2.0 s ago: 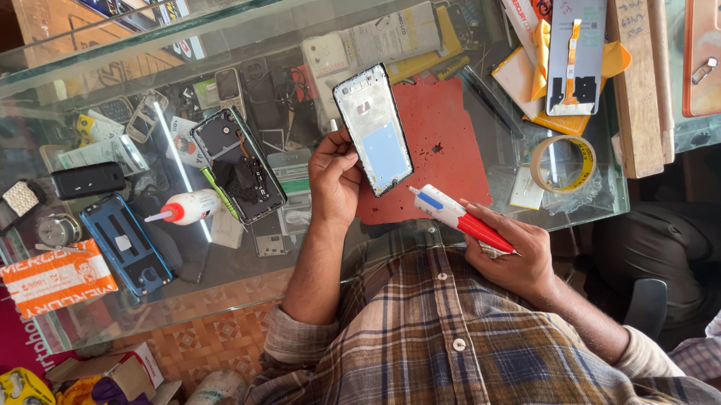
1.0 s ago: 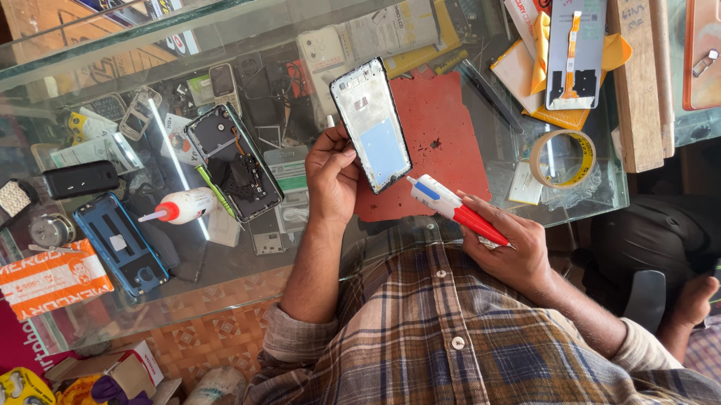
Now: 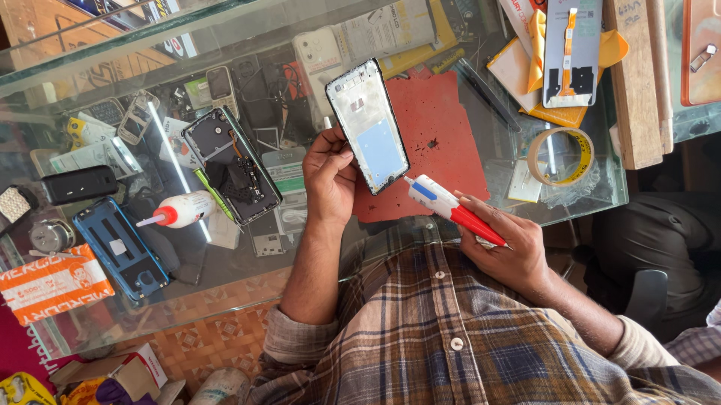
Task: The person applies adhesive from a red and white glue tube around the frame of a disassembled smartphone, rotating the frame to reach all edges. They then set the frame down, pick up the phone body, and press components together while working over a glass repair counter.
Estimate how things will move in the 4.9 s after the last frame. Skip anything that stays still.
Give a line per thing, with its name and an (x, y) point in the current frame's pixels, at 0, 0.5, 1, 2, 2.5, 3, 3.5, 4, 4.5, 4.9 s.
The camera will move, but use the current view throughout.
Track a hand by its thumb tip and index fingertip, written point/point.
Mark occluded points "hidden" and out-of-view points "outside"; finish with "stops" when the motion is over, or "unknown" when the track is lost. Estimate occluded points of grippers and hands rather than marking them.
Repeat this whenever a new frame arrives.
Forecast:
phone mid-frame with blue patch: (367, 126) (367, 126) (366, 126) (367, 126) (400, 138) stops
red and white glue tube: (456, 210) (460, 208) (458, 209) (465, 197) (491, 155) (430, 174) (338, 199) (329, 201) (308, 121) (313, 119)
small white glue cap: (328, 123) (328, 123) (328, 123) (328, 123) (328, 123) (328, 123) (328, 123) (328, 123) (328, 119) (358, 139)
left hand: (344, 154)/(346, 132) (344, 154)/(345, 131) (343, 154)/(344, 132) (340, 151)/(344, 128) (373, 139)/(375, 123) (355, 157)/(351, 151) (340, 188)/(337, 169) (334, 192)/(329, 170) (333, 120)/(302, 112) (326, 123)/(308, 116)
right hand: (463, 227)/(466, 194) (466, 226)/(469, 193) (465, 225)/(468, 194) (471, 214)/(476, 180) (492, 174)/(509, 140) (441, 187)/(450, 164) outside/(479, 378) unknown

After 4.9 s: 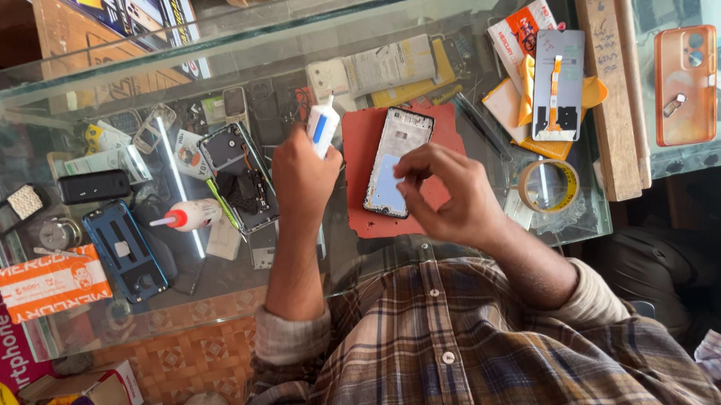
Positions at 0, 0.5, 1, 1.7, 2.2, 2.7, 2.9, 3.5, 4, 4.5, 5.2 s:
red and white glue tube: (319, 139) (362, 188) (378, 200) (376, 204) (380, 204) (380, 197) (383, 196) (288, 142) (289, 152) stops
replacement phone screen with orange flex cable: (558, 85) (558, 85) (558, 85) (558, 85) (558, 85) (558, 85) (558, 85) (554, 84) (567, 80) (617, 63) (426, 93)
small white glue cap: (360, 160) (401, 190) (432, 193) (430, 197) (410, 204) (410, 199) (412, 196) (312, 104) stops
left hand: (331, 144)/(314, 136) (391, 186)/(385, 175) (395, 197)/(372, 191) (393, 199)/(371, 191) (377, 197)/(363, 196) (369, 204)/(363, 191) (371, 201)/(366, 184) (310, 144)/(279, 115) (315, 162)/(278, 135) (337, 239)/(339, 215) (347, 230)/(342, 206)
right hand: (401, 190)/(398, 172) (404, 196)/(403, 179) (435, 198)/(439, 188) (429, 203)/(433, 190) (416, 202)/(432, 203) (413, 206)/(415, 194) (410, 199)/(417, 188) (533, 122)/(580, 107) (531, 121)/(587, 94) (554, 116)/(613, 82) (425, 138)/(439, 104)

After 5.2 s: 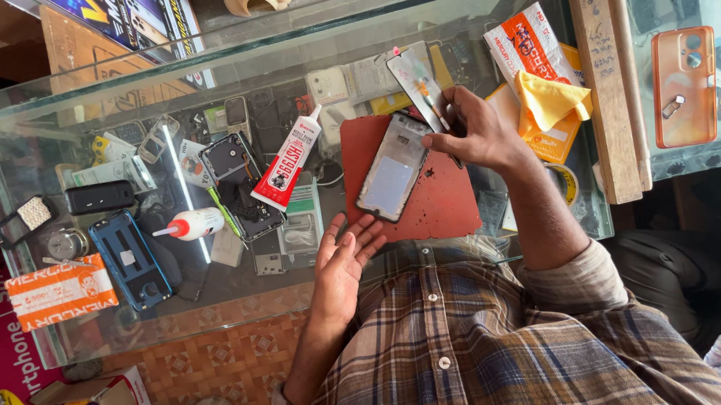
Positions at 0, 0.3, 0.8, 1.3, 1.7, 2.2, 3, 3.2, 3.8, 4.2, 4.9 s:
phone mid-frame with blue patch: (394, 168) (379, 176) (385, 175) (380, 163) (400, 153) (411, 166) (412, 167) (415, 168) (418, 173) (407, 152) (413, 152)
replacement phone screen with orange flex cable: (424, 99) (439, 117) (539, 71) (540, 78) (551, 82) stops
left hand: (348, 236)/(343, 212) (369, 233)/(332, 188) (391, 212)/(338, 180) (373, 182)/(327, 148) (343, 167)/(367, 159) (353, 179)/(380, 164) (337, 187)/(374, 161) (344, 191)/(375, 161) (348, 198)/(370, 164) (336, 183)/(380, 166) (340, 183)/(377, 161)
right hand: (424, 143)/(437, 110) (441, 159)/(440, 137) (506, 116)/(576, 72) (513, 114)/(564, 82) (431, 180)/(437, 166) (409, 178)/(417, 175) (435, 162)/(444, 164) (441, 161)/(446, 156) (433, 167)/(447, 147) (427, 157)/(437, 143) (434, 143)/(444, 148)

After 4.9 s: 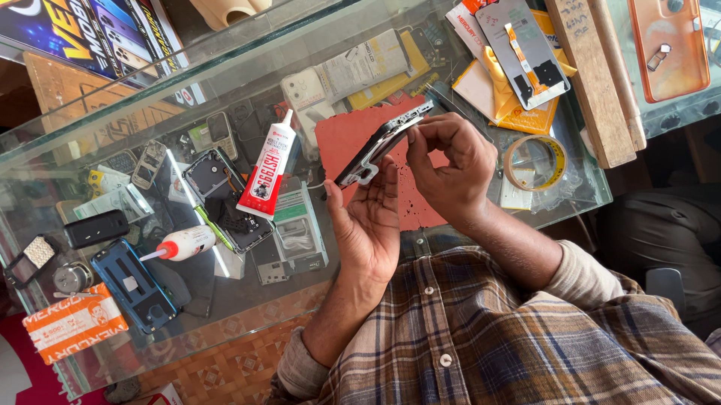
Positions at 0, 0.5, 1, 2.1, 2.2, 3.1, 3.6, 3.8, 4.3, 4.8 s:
phone mid-frame with blue patch: (381, 144) (376, 149) (391, 178) (411, 189) (411, 190) (370, 177) (356, 182) (361, 186) stops
replacement phone screen with orange flex cable: (522, 52) (522, 52) (522, 52) (522, 52) (522, 52) (522, 52) (519, 47) (523, 46) (523, 50) (543, 42)
left hand: (324, 184)/(361, 156) (316, 187)/(359, 161) (355, 234)/(327, 169) (405, 242)/(342, 174) (403, 245)/(344, 175) (371, 229)/(304, 172) (364, 224)/(304, 174) (368, 223)/(310, 174) stops
right hand: (413, 130)/(423, 134) (404, 138)/(416, 138) (422, 190)/(404, 150) (437, 192)/(382, 153) (436, 204)/(381, 154) (444, 148)/(431, 132) (500, 90)/(558, 42) (501, 94)/(558, 41) (513, 82)/(556, 51) (537, 70)/(555, 58)

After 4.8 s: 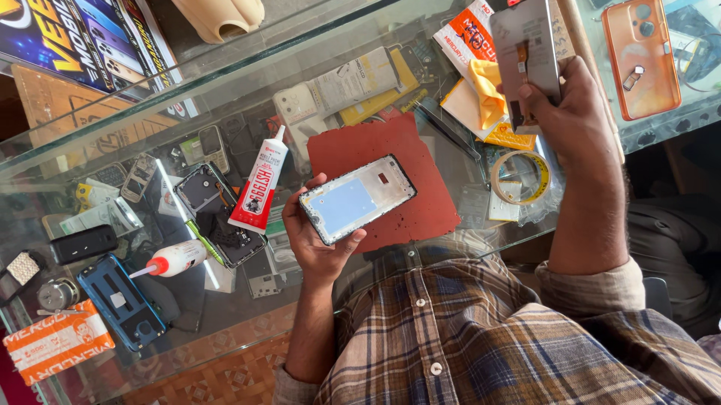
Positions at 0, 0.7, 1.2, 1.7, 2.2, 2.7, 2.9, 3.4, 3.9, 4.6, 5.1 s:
phone mid-frame with blue patch: (357, 199) (369, 219) (376, 229) (386, 230) (372, 236) (371, 247) (373, 250) hidden hidden hidden hidden
replacement phone screen with orange flex cable: (526, 63) (501, 126) (451, 204) (441, 212) (423, 230) (419, 237) (418, 238) (410, 249) (409, 264) (412, 260) (396, 229)
left hand: (361, 236)/(305, 190) (363, 256)/(311, 194) (368, 272)/(317, 193) (382, 272)/(335, 193) (407, 274)/(364, 191) (415, 281)/(372, 191) (418, 281)/(375, 191) (427, 291)/(379, 195) (434, 307)/(388, 212) (433, 304)/(383, 204) (404, 260)/(368, 172)
right hand: (522, 88)/(538, 77) (527, 182)/(495, 115) (473, 249)/(447, 167) (465, 253)/(436, 171) (447, 270)/(418, 187) (444, 275)/(414, 193) (446, 274)/(416, 191) (448, 276)/(420, 213) (453, 289)/(424, 230) (456, 288)/(422, 223) (439, 272)/(401, 191)

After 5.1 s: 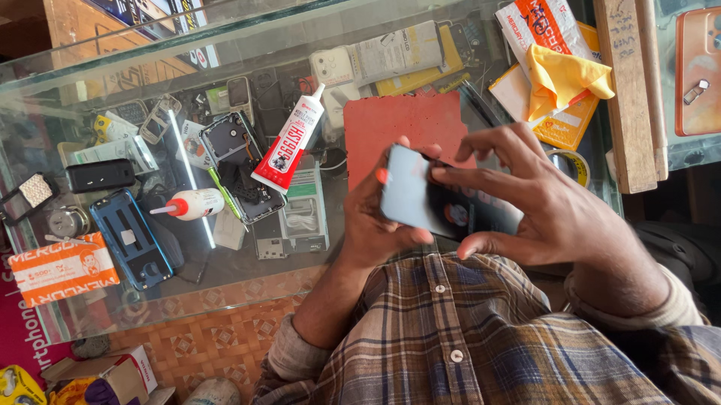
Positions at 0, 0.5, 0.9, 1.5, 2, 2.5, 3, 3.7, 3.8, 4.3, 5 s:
phone mid-frame with blue patch: hidden hidden hidden hidden hidden hidden (396, 190) (412, 176) (413, 157) (404, 167) (401, 169)
replacement phone screen with orange flex cable: (451, 200) (416, 198) (418, 200) (415, 197) (413, 202) (409, 199) (397, 213) (413, 187) (413, 176) hidden hidden
left hand: (427, 241)/(403, 147) (358, 205)/(378, 137) (363, 209)/(380, 139) (366, 213)/(371, 143) (358, 216)/(369, 143) (361, 178)/(364, 139) (350, 214)/(337, 172) (373, 207)/(367, 191) (361, 188)/(363, 178) (372, 197)/(368, 187) (384, 211)/(371, 193)
right hand: (466, 257)/(438, 170) (478, 275)/(483, 223) (486, 232)/(487, 230) (481, 242)/(465, 248) (496, 237)/(526, 249) (480, 239)/(491, 240) (482, 232)/(539, 152) (480, 173)/(526, 132) (466, 170)/(488, 145) (452, 191)/(457, 177) (455, 144)/(440, 112)

